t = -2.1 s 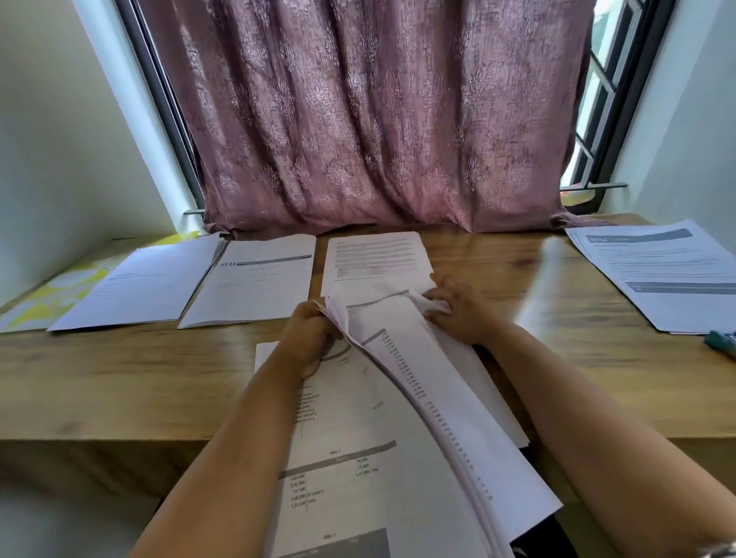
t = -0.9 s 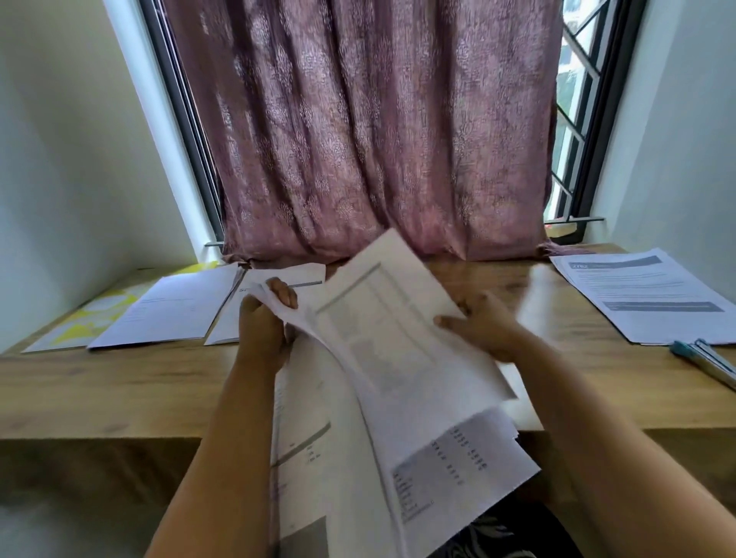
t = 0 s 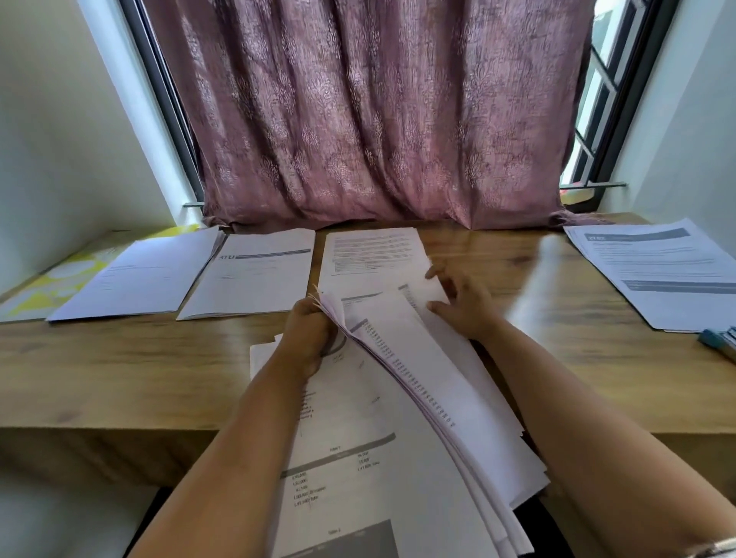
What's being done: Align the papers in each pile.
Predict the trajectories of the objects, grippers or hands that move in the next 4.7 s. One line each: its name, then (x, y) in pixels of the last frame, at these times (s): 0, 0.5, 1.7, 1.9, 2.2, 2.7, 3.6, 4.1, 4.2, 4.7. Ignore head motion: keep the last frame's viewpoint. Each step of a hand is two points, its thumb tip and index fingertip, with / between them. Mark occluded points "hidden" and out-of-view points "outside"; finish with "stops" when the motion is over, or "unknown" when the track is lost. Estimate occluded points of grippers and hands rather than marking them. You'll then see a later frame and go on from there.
stack of papers with printed tables: (385, 431) (383, 432) (377, 443) (381, 447) (368, 455) (386, 438) (385, 435) (382, 445) (374, 445) (351, 431)
left hand: (333, 307)/(338, 317) (337, 304)/(349, 309) (330, 304)/(342, 311) (333, 306)/(344, 311) (275, 292)/(289, 300) (336, 317)/(353, 304) (336, 308)/(354, 313) (331, 303)/(339, 307) (311, 298)/(325, 306) (252, 288)/(262, 294)
right hand: (429, 304)/(432, 281) (431, 289)/(444, 281) (477, 258)/(490, 243) (492, 247)/(498, 231) (490, 225)/(484, 215) (430, 331)/(457, 340) (441, 280)/(447, 279) (530, 191)/(529, 190) (541, 166)/(542, 165) (403, 364)/(408, 320)

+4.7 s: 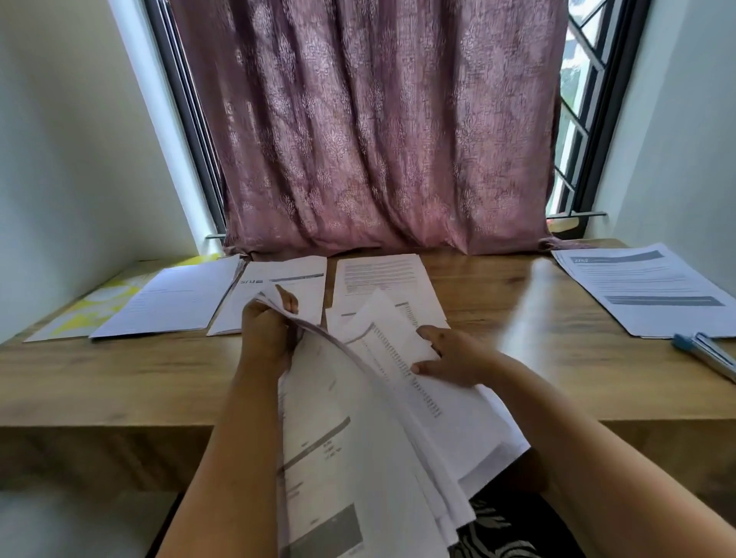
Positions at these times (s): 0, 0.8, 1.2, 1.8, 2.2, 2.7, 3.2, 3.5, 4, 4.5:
stack of papers with printed tables: (368, 426) (383, 434) (387, 435) (356, 432) (390, 415) (371, 418) (381, 415) (392, 401) (453, 234) (448, 282)
left hand: (282, 302)/(295, 303) (335, 324)/(345, 332) (334, 312)/(339, 328) (298, 292)/(311, 294) (350, 335)/(336, 309) (323, 388)/(272, 372) (330, 385)/(281, 365) (326, 362)/(262, 357) (367, 255)/(354, 233) (397, 283)/(377, 268)
right hand: (412, 367)/(415, 331) (444, 301)/(462, 291) (483, 215)/(481, 206) (408, 370)/(410, 336) (442, 317)/(438, 334) (391, 377)/(428, 352) (417, 374)/(436, 355) (448, 337)/(452, 334) (527, 256)/(539, 235) (513, 291)/(513, 286)

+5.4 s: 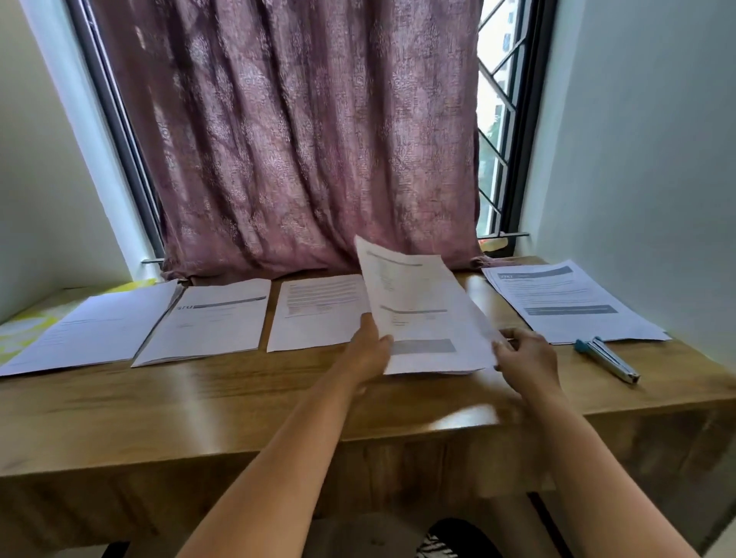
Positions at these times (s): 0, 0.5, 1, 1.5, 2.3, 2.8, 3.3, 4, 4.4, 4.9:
stack of papers with printed tables: (423, 313) (445, 302) stops
stack of papers with dark header bands: (563, 301) (563, 301) (563, 301) (563, 301) (555, 298) (530, 277) (407, 267) (324, 358) (325, 389) (328, 390)
blue and silver stapler: (607, 359) (607, 359) (585, 345) hidden hidden (667, 342) stops
left hand: (390, 331)/(382, 311) (412, 326)/(406, 302) (466, 318)/(456, 294) (557, 329)/(535, 307) (544, 303)/(524, 300) (505, 298)/(505, 278) (358, 300)/(343, 275) (289, 371)/(286, 363) (316, 377)/(303, 340) (323, 372)/(332, 367)
right hand: (497, 339)/(496, 333) (508, 317)/(507, 317) (568, 342)/(596, 325) (655, 329)/(659, 320) (566, 327)/(597, 315) (567, 297)/(574, 305) (479, 298)/(477, 296) (396, 379)/(402, 364) (397, 379)/(410, 369) (422, 405)/(409, 369)

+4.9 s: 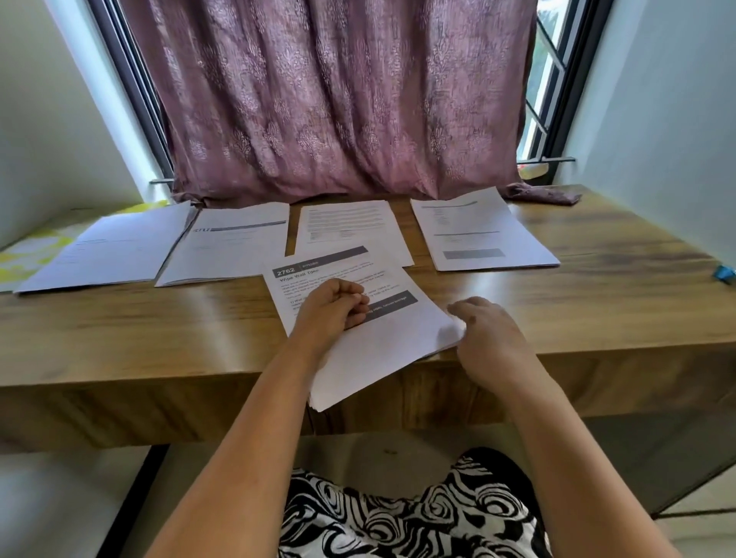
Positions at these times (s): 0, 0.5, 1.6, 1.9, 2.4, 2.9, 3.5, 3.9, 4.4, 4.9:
left hand: (354, 298)/(363, 293) (361, 264)/(366, 275) (365, 299)/(350, 268) (367, 300)/(364, 284) (366, 300)/(362, 283) (363, 293)/(358, 273) (370, 294)/(365, 269) (378, 292)/(371, 281) (396, 328)/(399, 303) (395, 326)/(397, 301)
right hand: (462, 333)/(448, 297) (394, 360)/(365, 304) (462, 346)/(426, 318) (440, 322)/(436, 281) (442, 321)/(442, 299) (448, 328)/(438, 298) (448, 326)/(441, 318) (455, 310)/(445, 316) (454, 310)/(442, 284) (447, 318)/(440, 292)

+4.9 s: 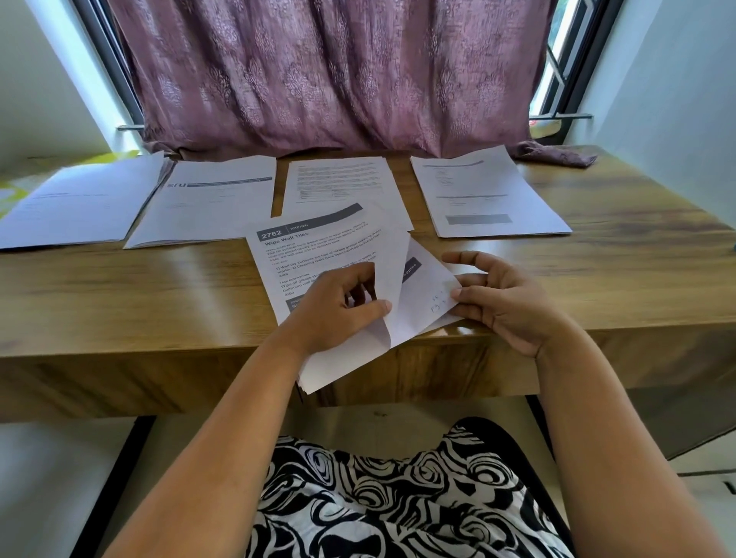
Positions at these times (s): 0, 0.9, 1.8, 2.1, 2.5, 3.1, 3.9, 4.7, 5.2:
stack of papers with dark header bands: (348, 290) (349, 280) (344, 285) (330, 281) (323, 284) (326, 287) (336, 288) (338, 282) (341, 279)
left hand: (393, 299)/(396, 272) (378, 270)/(365, 260) (388, 321)/(394, 272) (375, 314)/(368, 302) (371, 319)/(366, 306) (369, 319)/(362, 306) (391, 320)/(386, 288) (378, 301)/(368, 263) (412, 315)/(388, 294)
right hand: (451, 291)/(443, 261) (434, 284)/(431, 272) (443, 252)/(444, 236) (454, 256)/(458, 266) (424, 306)/(447, 292) (446, 284)/(456, 273) (451, 245)/(456, 223) (423, 307)/(448, 295) (445, 276)/(463, 280)

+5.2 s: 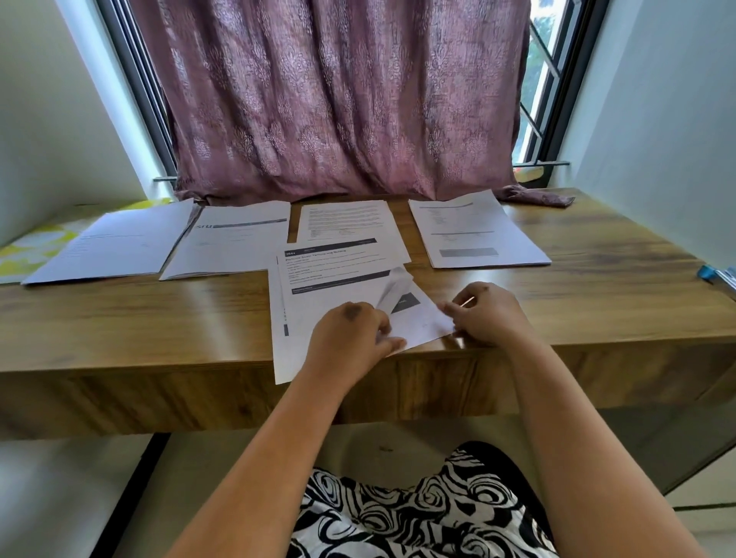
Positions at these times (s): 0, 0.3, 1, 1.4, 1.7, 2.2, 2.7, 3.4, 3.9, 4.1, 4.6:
stack of papers with dark header bands: (347, 303) (349, 302) (362, 305) (375, 305) (391, 312) (386, 321) (406, 182) (407, 205) (399, 204) (405, 201) (585, 228)
left hand: (408, 331)/(387, 315) (397, 336)/(390, 322) (383, 320)/(388, 293) (403, 315)/(369, 258) (393, 297)/(380, 292) (335, 314)/(317, 298) (341, 160)/(332, 147) (345, 217)/(297, 182) (344, 281)/(325, 254) (358, 269)/(348, 249) (541, 254)/(544, 246)
right hand: (437, 300)/(453, 303) (467, 287)/(464, 295) (459, 317)/(450, 302) (466, 346)/(444, 324) (453, 269)/(447, 294) (442, 327)/(437, 305) (481, 198)/(488, 185) (466, 240)/(472, 227) (444, 285)/(451, 257) (482, 271)/(478, 261) (637, 266)/(640, 266)

